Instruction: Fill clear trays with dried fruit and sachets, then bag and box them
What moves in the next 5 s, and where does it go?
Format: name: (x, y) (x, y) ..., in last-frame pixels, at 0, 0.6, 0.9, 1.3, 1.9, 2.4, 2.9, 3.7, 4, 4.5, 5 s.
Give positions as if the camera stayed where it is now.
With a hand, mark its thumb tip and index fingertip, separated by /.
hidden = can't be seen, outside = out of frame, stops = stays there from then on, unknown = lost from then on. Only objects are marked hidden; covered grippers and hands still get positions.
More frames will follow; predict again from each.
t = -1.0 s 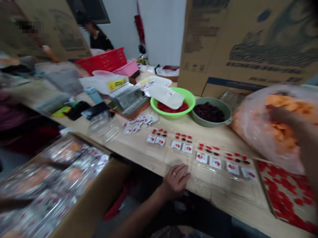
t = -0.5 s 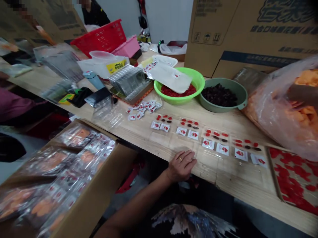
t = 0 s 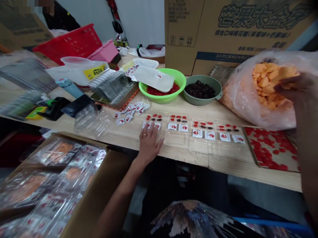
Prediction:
handful of orange dried fruit slices: hidden (177, 123) (173, 132) (174, 133) (171, 135) (171, 136) (172, 135) (168, 136) (178, 132) (179, 133) (181, 134)
orange dried fruit slice: hidden hidden (161, 120) (148, 134) (144, 132) (147, 135) (147, 135) (151, 134) stops
orange dried fruit slice: hidden hidden hidden hidden hidden hidden hidden (158, 135) (144, 131) (146, 136) (145, 133)
left hand: (163, 141)/(161, 128) (178, 126)/(177, 119) (162, 124)/(160, 119) (151, 134)/(145, 131) (147, 135)/(145, 130) (148, 136)/(149, 132) (149, 141)/(148, 130) (163, 137)/(162, 133) (145, 133)/(147, 127) (143, 132)/(146, 131) (179, 136)/(175, 128)
right hand: (291, 70)/(282, 84) (174, 130)/(175, 121) (169, 130)/(170, 128) (170, 133)/(171, 132) (166, 137)/(168, 136) (166, 138)/(166, 135) (169, 137)/(168, 133) (162, 141)/(162, 132) (171, 135)/(170, 130) (172, 137)/(172, 133) (179, 141)/(174, 127)

